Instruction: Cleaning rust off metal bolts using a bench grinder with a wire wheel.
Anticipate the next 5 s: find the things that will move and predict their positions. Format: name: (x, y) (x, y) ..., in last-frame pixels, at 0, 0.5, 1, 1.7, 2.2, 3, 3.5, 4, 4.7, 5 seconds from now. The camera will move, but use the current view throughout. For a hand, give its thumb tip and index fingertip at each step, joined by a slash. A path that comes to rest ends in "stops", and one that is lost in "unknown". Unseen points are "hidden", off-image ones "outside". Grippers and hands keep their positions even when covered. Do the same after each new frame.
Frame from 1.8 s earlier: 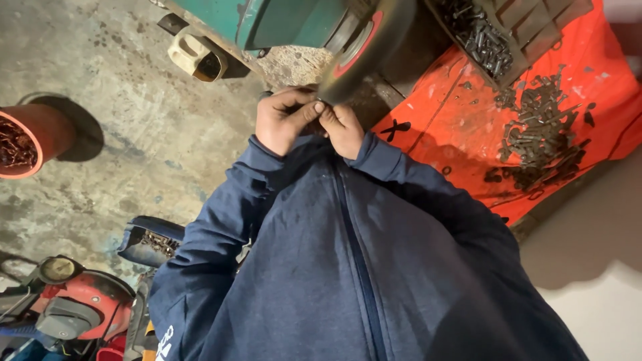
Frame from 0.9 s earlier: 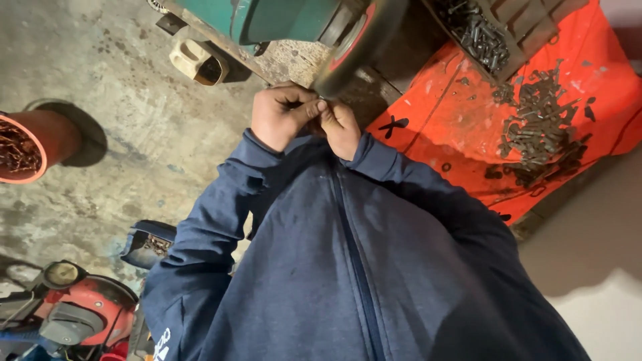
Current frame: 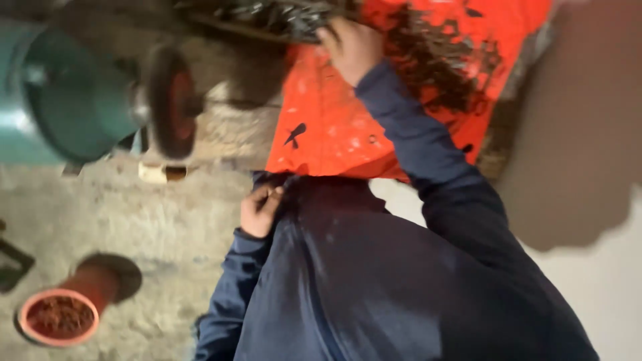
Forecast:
long thin bolt: hidden hidden hidden hidden (243, 173) (220, 167) (216, 164) (226, 158) (221, 163) (212, 170)
left hand: (279, 190)/(278, 202) (303, 174)/(301, 182) (312, 172)/(315, 168) (290, 171)/(294, 171) (231, 181)/(234, 173) (204, 180)/(209, 176) (208, 174)/(219, 171) (210, 168)/(221, 165) (210, 168)/(218, 168) (202, 180)/(205, 179)
right hand: (319, 32)/(326, 31) (411, 24)/(418, 16) (410, 23)/(422, 29) (383, 68)/(381, 66) (255, 172)/(254, 164) (241, 166)/(241, 157) (235, 164)/(236, 159) (243, 146)/(254, 161) (228, 164)/(231, 157) (226, 164)/(231, 164)

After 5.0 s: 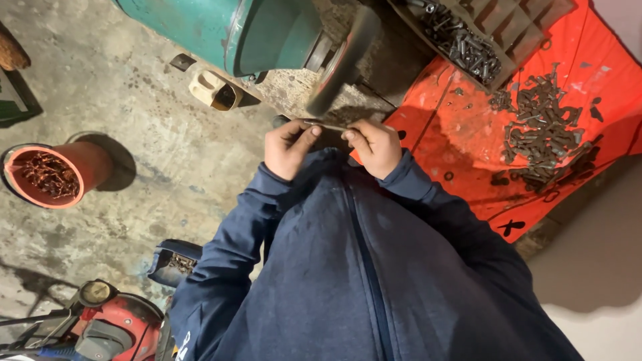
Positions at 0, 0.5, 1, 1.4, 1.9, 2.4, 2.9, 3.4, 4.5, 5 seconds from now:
long thin bolt: (330, 126) (339, 118) (332, 112) (300, 117) (333, 114) (306, 119) (320, 116) (333, 115) (333, 112) (302, 117)
left hand: (317, 130)/(316, 130) (315, 125)/(312, 122) (305, 121)/(303, 122) (276, 127)/(274, 126) (306, 122)/(302, 122) (284, 124)/(285, 119) (294, 125)/(291, 130) (304, 122)/(303, 128) (294, 109)/(306, 127) (269, 115)/(279, 137)
right hand: (348, 129)/(348, 131) (365, 121)/(364, 117) (358, 107)/(363, 107) (328, 111)/(331, 111) (361, 108)/(359, 116) (341, 112)/(341, 127) (353, 104)/(349, 127) (363, 102)/(361, 127) (360, 105)/(356, 116) (332, 108)/(323, 116)

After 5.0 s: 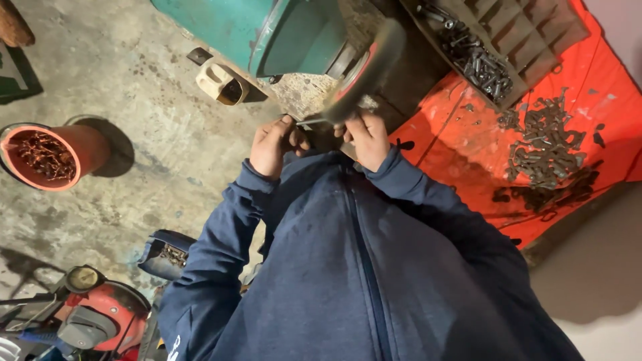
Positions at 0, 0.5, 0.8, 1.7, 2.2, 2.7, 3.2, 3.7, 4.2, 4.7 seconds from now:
long thin bolt: (317, 121) (350, 119) (344, 122) (338, 126) (346, 128) (349, 127) (343, 129) stops
left hand: (285, 117)/(293, 140) (316, 116)/(324, 138) (311, 119)/(323, 138) (330, 136)/(339, 131) (339, 134)/(348, 137) (342, 134)/(349, 139) (341, 135)/(347, 139) (344, 134)/(343, 141) (335, 137)/(343, 140) (331, 133)/(343, 134)
right hand: (348, 115)/(337, 122) (383, 110)/(373, 131) (378, 112)/(367, 130) (339, 133)/(342, 126) (347, 137)/(349, 132) (354, 131)/(350, 147) (346, 137)/(350, 156) (346, 144)/(353, 163) (337, 151)/(351, 170) (336, 143)/(342, 153)

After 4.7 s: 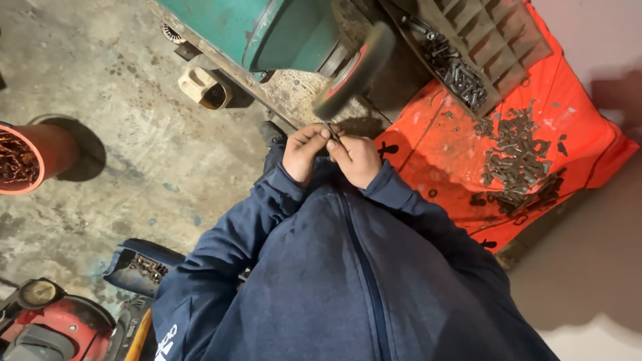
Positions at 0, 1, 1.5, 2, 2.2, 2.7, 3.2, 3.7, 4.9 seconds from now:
long thin bolt: (333, 134) (337, 136) (469, 79) (469, 79) (469, 79) hidden hidden hidden hidden
short rusty bolt: hidden hidden hidden hidden hidden hidden (563, 160) (551, 164) (337, 149)
left hand: (325, 133)/(336, 135) (329, 140)/(330, 136) (348, 176)/(352, 174) (417, 187)/(410, 194) (441, 195)/(437, 198) (475, 127)/(488, 119) (479, 97)/(498, 82) (465, 57)/(487, 37) (329, 153)/(336, 140)
right hand: (329, 143)/(334, 154) (344, 143)/(348, 147) (496, 115)/(518, 104) (547, 166)/(546, 164) (565, 149)/(568, 145) (562, 125)/(566, 123) (557, 154)/(563, 151) (543, 160)/(549, 154) (343, 153)/(345, 147)

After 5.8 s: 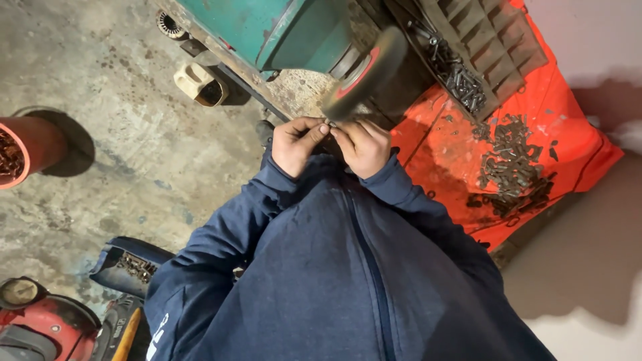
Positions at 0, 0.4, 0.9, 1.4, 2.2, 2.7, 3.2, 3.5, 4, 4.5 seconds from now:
left hand: (324, 129)/(327, 127) (322, 128)/(324, 125) (322, 128)/(324, 125) (321, 128)/(326, 129) (322, 127)/(325, 126) (322, 127)/(324, 127) (321, 127)/(325, 124) (323, 127)/(322, 125) (319, 129)/(319, 126) (315, 139)/(314, 129)
right hand: (335, 127)/(336, 120) (332, 127)/(333, 121) (333, 126)/(331, 131) (335, 126)/(329, 137) (338, 121)/(337, 136) (338, 123)/(343, 138) (333, 126)/(326, 131) (333, 125)/(324, 131) (331, 127)/(323, 136) (330, 131)/(330, 134)

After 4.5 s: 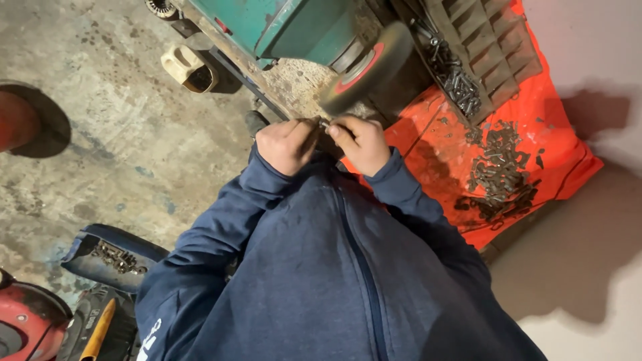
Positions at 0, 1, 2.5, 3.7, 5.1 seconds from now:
short rusty bolt: (323, 123) (327, 124) (327, 126) (326, 126) (319, 141)
left hand: (316, 135)/(315, 124) (322, 131)/(317, 126) (321, 133)/(316, 128) (321, 131)/(315, 129) (318, 153)/(317, 149)
right hand: (331, 128)/(331, 130) (339, 119)/(339, 123) (340, 114)/(333, 134) (340, 120)/(338, 137) (326, 148)/(324, 137)

